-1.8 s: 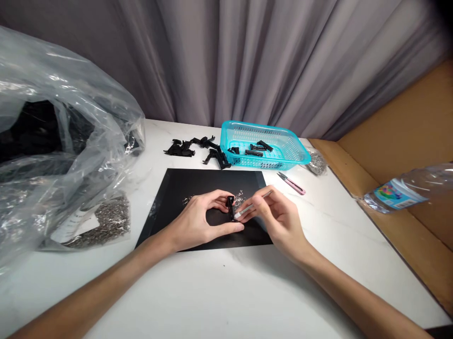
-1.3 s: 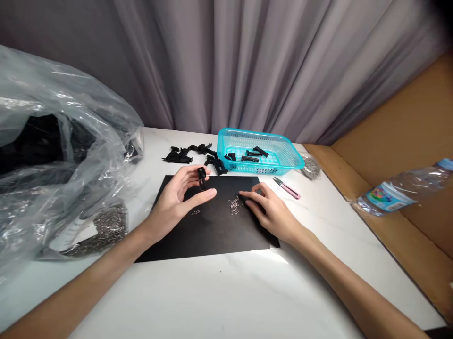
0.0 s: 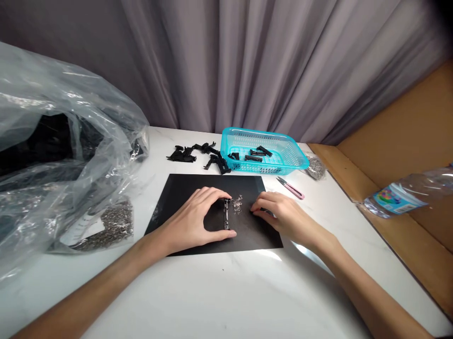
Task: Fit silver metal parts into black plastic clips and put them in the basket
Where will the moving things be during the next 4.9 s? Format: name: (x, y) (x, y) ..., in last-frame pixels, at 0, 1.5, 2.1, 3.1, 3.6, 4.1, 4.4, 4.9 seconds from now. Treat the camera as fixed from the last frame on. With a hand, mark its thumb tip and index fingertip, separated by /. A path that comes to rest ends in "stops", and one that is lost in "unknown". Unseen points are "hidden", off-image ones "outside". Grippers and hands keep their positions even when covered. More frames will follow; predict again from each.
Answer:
black plastic clip: (226, 215) (230, 222) (233, 223) (236, 225) stops
left hand: (234, 235)/(232, 203) (239, 243)/(235, 211) (240, 241)/(239, 208) (245, 245)/(239, 211) (245, 245)/(239, 212) (243, 242)/(240, 211) (243, 242)/(237, 210) (241, 242)/(237, 209)
right hand: (256, 211)/(250, 213) (245, 217)/(246, 214) (245, 219)/(243, 216) (246, 208)/(243, 209) (245, 211)/(241, 212) (245, 211)/(239, 212) (245, 211)/(237, 212) (245, 220)/(235, 212)

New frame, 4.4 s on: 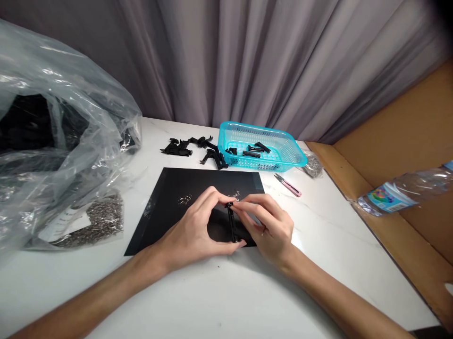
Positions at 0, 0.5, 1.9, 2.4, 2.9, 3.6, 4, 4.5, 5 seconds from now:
left hand: (239, 239)/(234, 206) (237, 239)/(234, 205) (233, 238)/(229, 208) (231, 234)/(226, 207) (234, 236)/(230, 208) (237, 246)/(231, 212) stops
right hand: (242, 208)/(234, 208) (242, 217)/(232, 209) (260, 189)/(246, 200) (240, 232)/(230, 225) (246, 211)/(240, 214) (237, 208)/(235, 210) (234, 206)/(233, 209) (231, 208)/(231, 211) (235, 209)/(231, 215)

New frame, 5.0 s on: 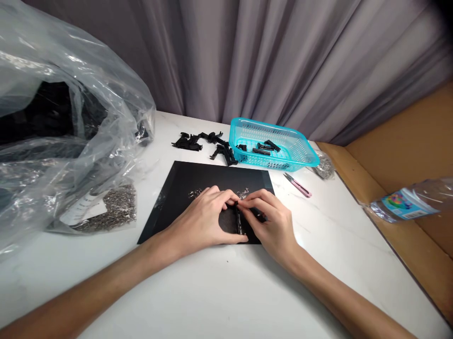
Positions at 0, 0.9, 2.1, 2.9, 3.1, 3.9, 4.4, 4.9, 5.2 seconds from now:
black plastic clip: (239, 219) (237, 217) (239, 218) (237, 217) (236, 217) (238, 218) (237, 216) (249, 177) (264, 145)
thin metal tool with white tip: hidden hidden hidden (262, 196) (259, 196) (256, 199) (279, 184) hidden hidden
left hand: (246, 239)/(239, 208) (244, 238)/(238, 206) (244, 237)/(240, 208) (244, 238)/(239, 205) (244, 237)/(239, 206) (245, 237)/(241, 207) (243, 233)/(239, 205) (227, 190)/(221, 171) (192, 161)/(190, 179)
right hand: (246, 204)/(241, 209) (245, 199)/(244, 198) (239, 198)/(242, 200) (267, 188)/(261, 198) (264, 189)/(257, 199) (259, 193)/(248, 202) (273, 186)/(269, 211) (248, 182)/(256, 194) (264, 143)/(273, 154)

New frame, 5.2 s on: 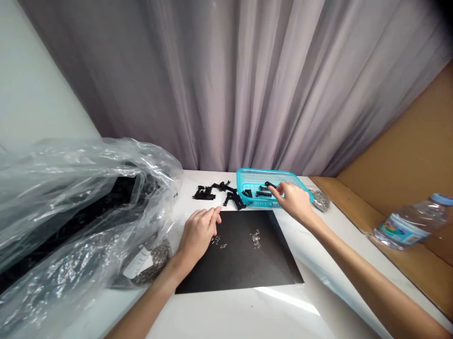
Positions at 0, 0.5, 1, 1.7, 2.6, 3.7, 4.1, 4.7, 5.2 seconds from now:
black plastic clip: (227, 200) (228, 198) (225, 208) (233, 227) (233, 227) (235, 230) (231, 218) (223, 217) (226, 215)
pile of black plastic clips: (212, 191) (212, 191) (212, 191) (213, 189) (217, 198) stops
left hand: (220, 210)/(218, 224) (205, 214)/(214, 207) (209, 205)/(213, 213) (232, 189)/(223, 179) (244, 200)/(232, 187) (232, 232)/(239, 227) (235, 221)/(234, 221) (234, 219)/(230, 210) (235, 221)/(231, 211)
right hand: (271, 187)/(280, 194) (233, 214)/(225, 206) (228, 219)/(227, 219) (270, 231)/(263, 223) (272, 232)/(265, 229) (282, 218)/(280, 198) (252, 255)/(246, 254) (238, 262)/(233, 242) (239, 267)/(233, 244)

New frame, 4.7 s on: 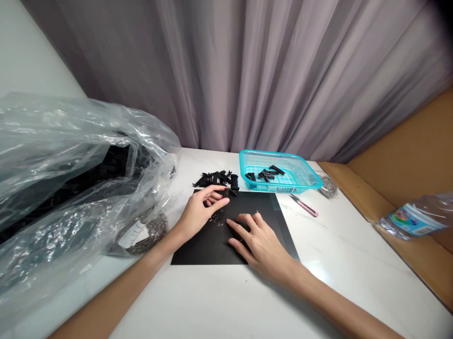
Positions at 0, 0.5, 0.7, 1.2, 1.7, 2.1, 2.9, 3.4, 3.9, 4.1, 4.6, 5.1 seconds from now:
black plastic clip: (218, 196) (222, 195) (223, 200) (228, 196) (224, 200) (230, 203) (233, 205) (241, 217) (246, 222) (247, 222) (246, 225) (248, 228)
thin metal tool with white tip: hidden hidden (243, 240) (250, 245) (259, 249) (256, 255) hidden hidden (281, 235) (281, 236) (281, 240) (280, 244)
left hand: (229, 198)/(227, 190) (231, 201)/(227, 190) (231, 197)/(225, 186) (237, 205)/(231, 188) (238, 208)/(228, 186) (229, 192)/(237, 185) (241, 211)/(241, 208) (250, 235)/(249, 204) (244, 236)/(252, 204) (245, 233)/(254, 206) (241, 232)/(257, 207) (244, 234)/(258, 211)
right hand: (232, 240)/(227, 222) (232, 245)/(228, 223) (235, 241)/(232, 223) (242, 244)/(234, 229) (249, 244)/(241, 239) (251, 243)/(243, 244) (256, 230)/(249, 229) (260, 222)/(259, 224) (256, 230)/(256, 232) (255, 233)/(255, 235) (251, 241)/(250, 241) (251, 243)/(248, 246)

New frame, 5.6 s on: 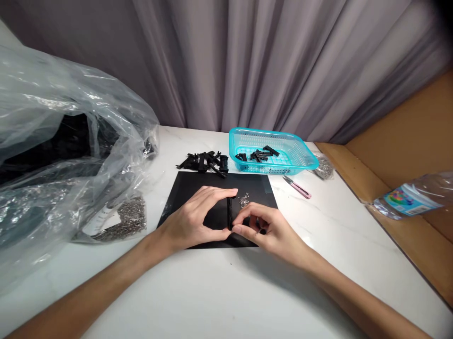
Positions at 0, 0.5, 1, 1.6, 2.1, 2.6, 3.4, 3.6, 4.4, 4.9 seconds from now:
thin metal tool with white tip: (262, 229) hidden hidden (266, 221) (247, 214) (244, 217) (264, 197) (261, 202) (252, 216) (263, 219)
left hand: (228, 221)/(241, 195) (228, 220)/(238, 195) (232, 220)/(236, 197) (233, 225)/(230, 196) stops
right hand: (235, 227)/(236, 229) (233, 225)/(237, 229) (234, 225)/(238, 229) (267, 192)/(251, 216) (243, 212)/(241, 220) (239, 216)/(235, 222) (260, 193)/(253, 208) (263, 194)/(250, 189) (250, 217)/(237, 208) (254, 214)/(246, 212)

